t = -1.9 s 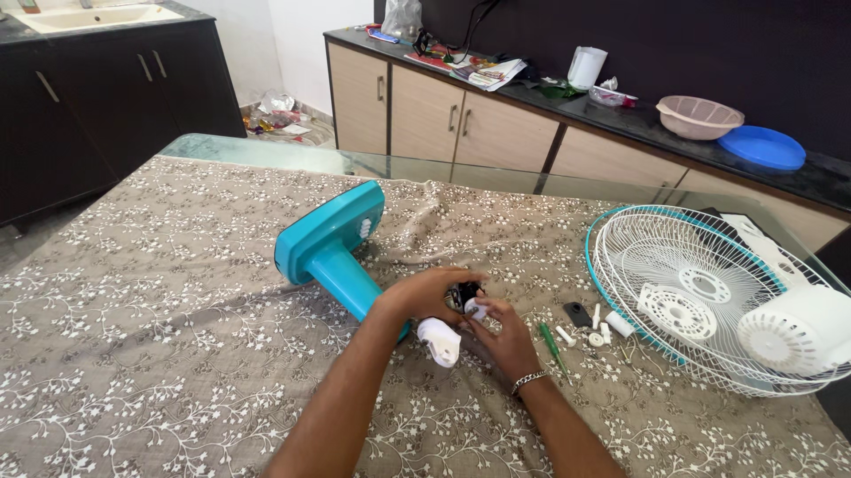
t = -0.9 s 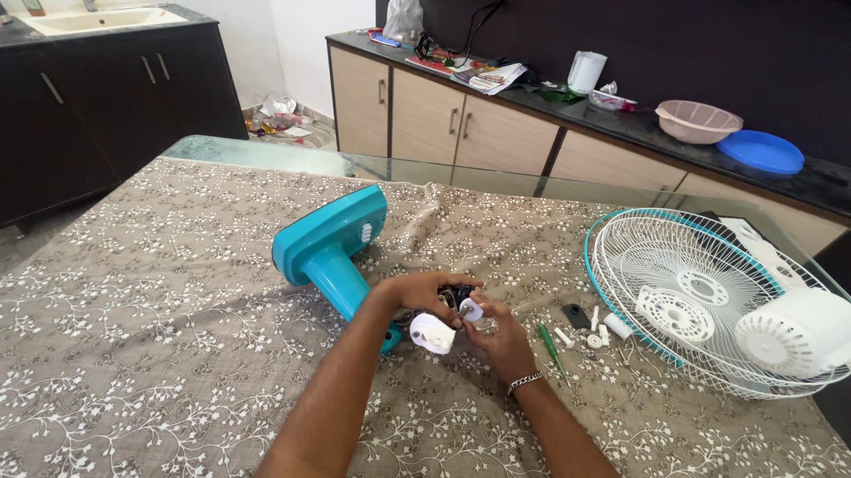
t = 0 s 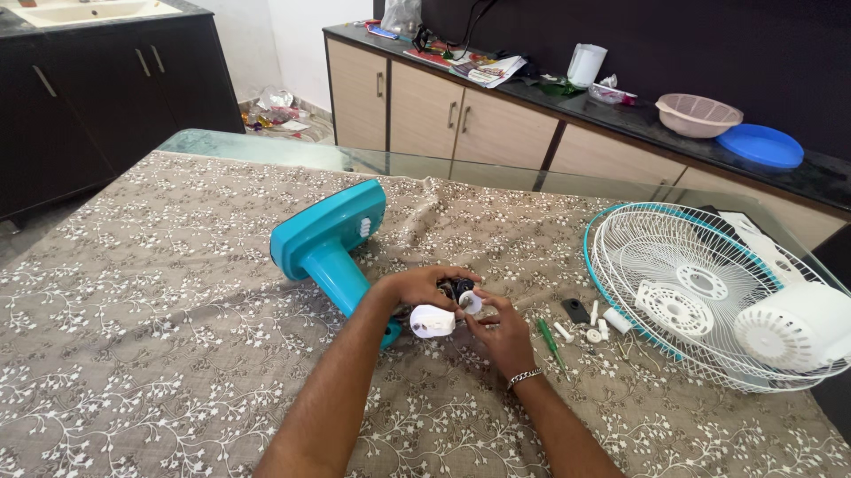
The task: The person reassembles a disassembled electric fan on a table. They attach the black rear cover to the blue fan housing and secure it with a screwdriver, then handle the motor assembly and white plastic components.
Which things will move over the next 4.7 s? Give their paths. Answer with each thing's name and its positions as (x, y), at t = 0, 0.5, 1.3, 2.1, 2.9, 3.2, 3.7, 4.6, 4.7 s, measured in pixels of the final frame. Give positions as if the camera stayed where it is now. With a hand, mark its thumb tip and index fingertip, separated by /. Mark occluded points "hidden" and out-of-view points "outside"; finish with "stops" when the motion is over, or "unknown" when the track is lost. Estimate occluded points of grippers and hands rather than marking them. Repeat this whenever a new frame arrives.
small metal screw: hidden hidden hidden hidden hidden (574, 320) (541, 285) (466, 296) (466, 296)
right hand: (467, 319)/(485, 298) (466, 316)/(485, 295) (588, 331)/(587, 330) (588, 344)/(581, 342) (578, 325)/(579, 324) (580, 325)/(579, 321) (545, 290)/(540, 290) (470, 299)/(467, 294) (469, 299)/(465, 296)

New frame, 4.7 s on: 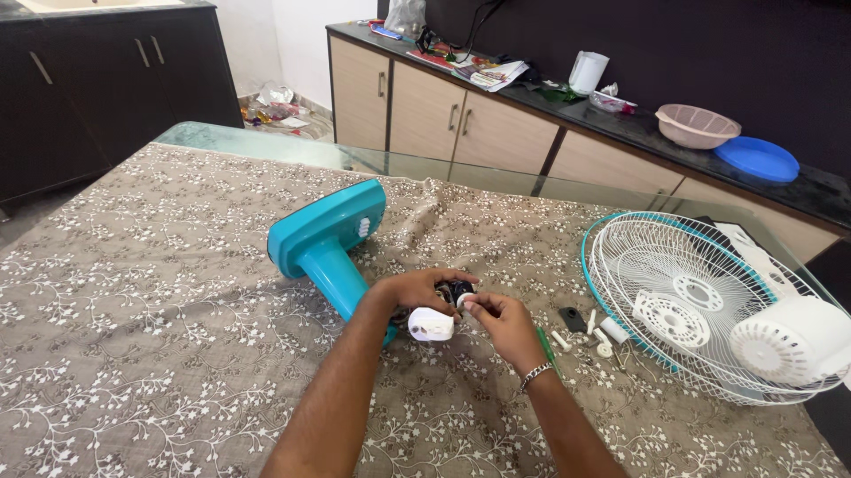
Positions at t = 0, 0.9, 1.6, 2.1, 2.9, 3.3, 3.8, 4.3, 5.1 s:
green screwdriver: (545, 344) (545, 344) (546, 348) (515, 294) (493, 304) (486, 309) (477, 305) (481, 303) (474, 307)
right hand: (468, 305)/(465, 302) (465, 302)/(472, 300) (530, 342)/(549, 335) (507, 301)/(513, 295) (493, 306)/(497, 297) (479, 312)/(488, 298) (471, 309)/(474, 295) (475, 307)/(478, 295) (467, 314)/(476, 299)

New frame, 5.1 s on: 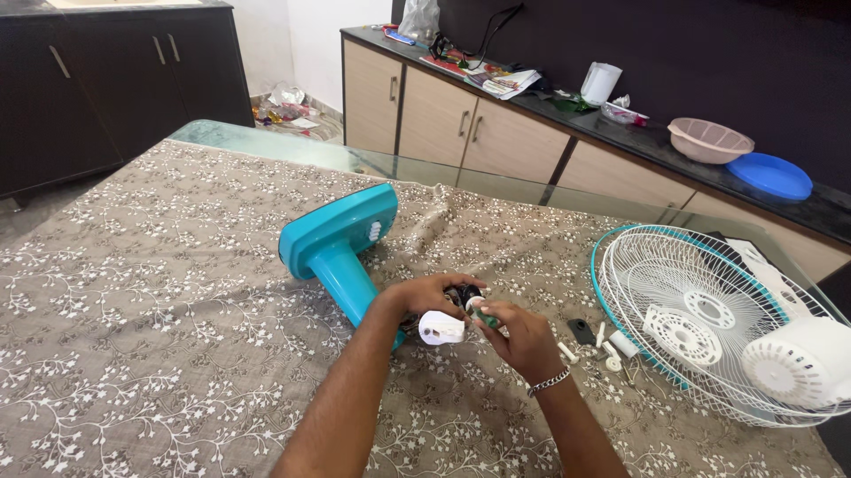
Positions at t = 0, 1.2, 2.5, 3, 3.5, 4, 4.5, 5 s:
green screwdriver: (488, 319) (479, 312) (499, 309) (501, 312) (500, 324) (471, 347) (504, 328) (499, 309)
left hand: (463, 324)/(486, 286) (461, 320)/(483, 286) (463, 317)/(477, 293) (463, 317)/(479, 294) (463, 318)/(478, 296) stops
right hand: (478, 325)/(488, 310) (481, 321)/(484, 306) (495, 310)/(502, 301) (495, 314)/(502, 304) (482, 325)/(491, 330) (470, 356)/(465, 342) (493, 334)/(491, 324) (487, 312)/(488, 305)

